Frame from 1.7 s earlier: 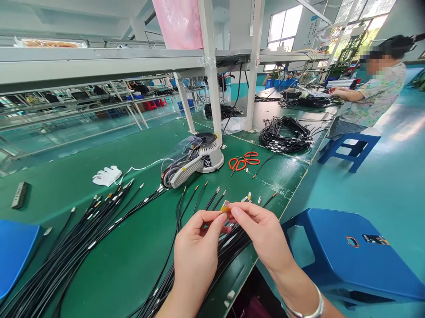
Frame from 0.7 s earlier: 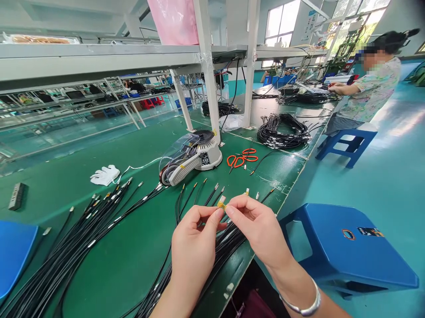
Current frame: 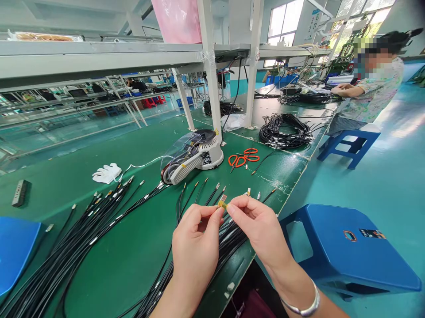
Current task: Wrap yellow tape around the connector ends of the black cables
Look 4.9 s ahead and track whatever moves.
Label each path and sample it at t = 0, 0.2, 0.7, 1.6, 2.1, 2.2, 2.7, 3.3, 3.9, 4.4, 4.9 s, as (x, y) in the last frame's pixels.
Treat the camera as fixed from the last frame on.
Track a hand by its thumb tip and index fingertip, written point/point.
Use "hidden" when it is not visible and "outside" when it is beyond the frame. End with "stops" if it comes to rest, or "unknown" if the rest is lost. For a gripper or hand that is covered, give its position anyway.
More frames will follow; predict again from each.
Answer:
black cable with metal connector: (221, 205) (221, 205) (222, 205) (222, 206) (222, 206) (222, 206) (222, 210) (231, 213) (244, 207) (249, 216) hidden
piece of yellow tape: (222, 205) (222, 205) (222, 204) (222, 205) (222, 205) (222, 205) (222, 210) (232, 212) (244, 207) hidden hidden
left hand: (221, 211)/(223, 215) (222, 210)/(224, 216) (225, 209)/(224, 216) (223, 208)/(226, 218) (222, 208)/(225, 217) (221, 208)/(226, 219) (223, 215)/(222, 237) (234, 216)/(237, 231) (242, 211)/(247, 208) (245, 215)/(250, 229) (224, 183)/(222, 187)
right hand: (228, 207)/(229, 212) (228, 206)/(229, 212) (227, 204)/(227, 210) (226, 205)/(227, 214) (226, 204)/(227, 213) (226, 204)/(227, 213) (226, 210)/(227, 216) (250, 196)/(229, 204) (246, 202)/(250, 208) (253, 211)/(255, 218) (249, 178)/(248, 182)

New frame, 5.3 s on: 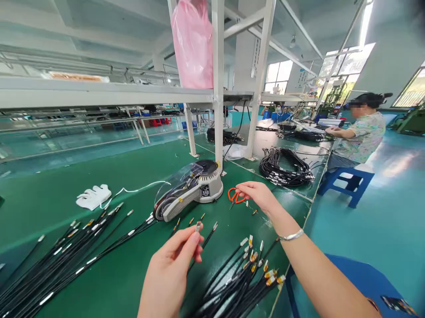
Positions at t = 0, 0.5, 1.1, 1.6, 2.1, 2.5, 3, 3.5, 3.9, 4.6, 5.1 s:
black cable with metal connector: (198, 230) (193, 238) (201, 238) (220, 257) (221, 262) (221, 259) (220, 259) (221, 260) (221, 260) (222, 260) (224, 263)
piece of yellow tape: hidden (216, 163) (227, 222) (224, 259) (221, 257) stops
left hand: (202, 230)/(201, 229) (200, 244)/(202, 242) (203, 245)/(199, 242) (213, 266)/(216, 264) (209, 274)/(224, 270) (210, 271)/(221, 263) (212, 268)/(218, 258) (221, 265)/(220, 262) (223, 263)/(219, 268) (221, 264)/(222, 269) (218, 265)/(224, 278)
right hand: (237, 186)/(235, 188) (218, 164)/(219, 167) (230, 217)/(226, 219) (228, 265)/(224, 263) (227, 267)/(222, 268) (225, 264)/(220, 265) (225, 262)/(221, 265) (227, 259)/(225, 266) (227, 263)/(225, 271) (226, 258)/(225, 269) (224, 261)/(224, 271)

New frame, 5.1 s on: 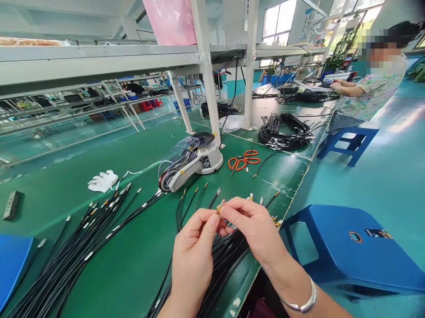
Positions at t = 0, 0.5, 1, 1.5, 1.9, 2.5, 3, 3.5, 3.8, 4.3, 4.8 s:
black cable with metal connector: (220, 208) (214, 206) (213, 205) (213, 207) (214, 207) (218, 220) (240, 229) hidden hidden hidden hidden
black cable with metal connector: hidden hidden hidden hidden hidden hidden hidden hidden (245, 207) (248, 189) (240, 190)
piece of yellow tape: (219, 208) (214, 206) (213, 205) (213, 208) (214, 207) (218, 220) (240, 229) hidden hidden hidden hidden
left hand: (217, 215)/(224, 224) (212, 210)/(218, 222) (210, 209)/(217, 222) (212, 211)/(217, 222) (212, 212)/(217, 224) (220, 224)/(215, 248) (236, 233)/(240, 249) (234, 197)/(236, 195) (244, 201)/(246, 205) (250, 192)/(250, 191) (241, 194)/(238, 195)
right hand: (222, 210)/(222, 218) (220, 209)/(217, 204) (216, 207)/(218, 210) (217, 210)/(219, 219) (217, 208)/(220, 215) (220, 221)/(222, 218) (249, 215)/(238, 220) (269, 213)/(257, 211) (262, 218)/(246, 214) (256, 185)/(253, 189) (244, 183)/(243, 189)

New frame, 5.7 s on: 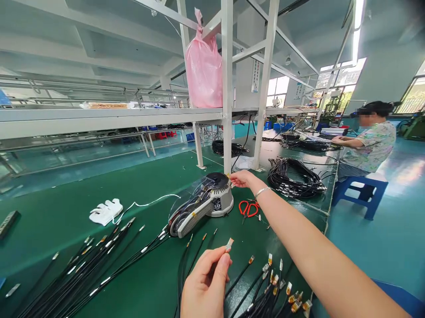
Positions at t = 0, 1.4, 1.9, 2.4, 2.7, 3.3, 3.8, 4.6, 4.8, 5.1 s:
black cable with metal connector: (228, 246) (251, 265) (250, 262) (250, 259) (247, 259) stops
piece of yellow tape: (229, 176) (254, 269) (253, 265) (252, 264) (249, 262) stops
left hand: (230, 256)/(230, 252) (246, 286)/(261, 280) (243, 285)/(255, 273) (244, 280)/(252, 266) (245, 275)/(248, 261) (246, 272)/(247, 272) (244, 275)/(245, 270) (243, 280)/(252, 271) (243, 280)/(251, 269) (244, 279)/(250, 268)
right hand: (228, 174)/(229, 176) (262, 277)/(252, 271) (259, 276)/(251, 269) (258, 271)/(249, 266) (256, 269)/(248, 267) (255, 267)/(248, 268) (257, 272)/(251, 272) (254, 267)/(248, 269) stops

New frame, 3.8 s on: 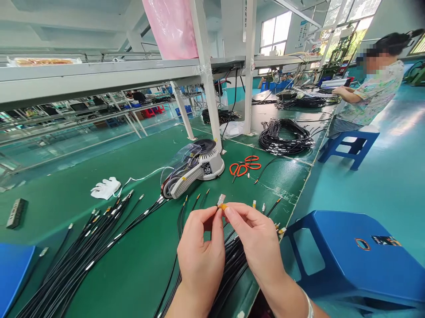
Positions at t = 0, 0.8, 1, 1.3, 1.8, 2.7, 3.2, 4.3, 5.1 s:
black cable with metal connector: (220, 204) (221, 204) (220, 203) (220, 204) (219, 205) (224, 206) (224, 205) (223, 211) (229, 231)
piece of yellow tape: (222, 207) (222, 205) (221, 204) (221, 205) (219, 206) (224, 207) (224, 206) (222, 212) (229, 232)
left hand: (220, 215)/(220, 212) (218, 218)/(225, 211) (218, 218)/(224, 210) (219, 218)/(222, 209) (218, 215)/(220, 205) (223, 217)/(225, 215) (225, 213)/(225, 216) (224, 218)/(225, 232) (232, 236)/(233, 246)
right hand: (228, 211)/(223, 212) (227, 208)/(222, 211) (226, 208)/(220, 210) (225, 208)/(220, 212) (223, 209)/(219, 213) (226, 209)/(229, 211) (228, 208)/(227, 212) (226, 211)/(226, 219) (235, 230)/(227, 224)

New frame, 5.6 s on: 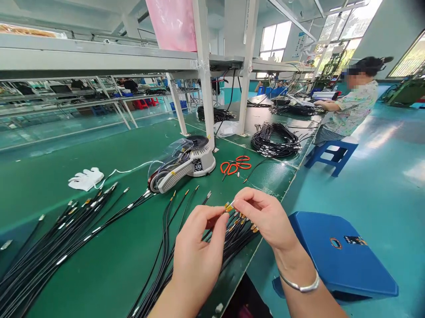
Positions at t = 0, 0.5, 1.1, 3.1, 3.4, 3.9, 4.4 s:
black cable with metal connector: (229, 208) (244, 207) hidden hidden hidden hidden hidden
black cable with metal connector: hidden hidden (232, 214) (194, 193) (198, 192) (213, 199) (213, 201)
piece of yellow tape: hidden hidden hidden (207, 138) (212, 140) (221, 203) (217, 206)
left hand: (226, 217)/(230, 214) (245, 208)/(248, 223) (231, 215)/(230, 216) (195, 197)/(195, 198) (197, 201)/(199, 198) (211, 209)/(213, 204) (208, 215)/(213, 212)
right hand: (234, 201)/(236, 209) (248, 204)/(245, 207) (262, 210)/(259, 212) (206, 134)/(207, 137) (214, 142)/(212, 145) (227, 206)/(220, 201) (222, 211)/(215, 206)

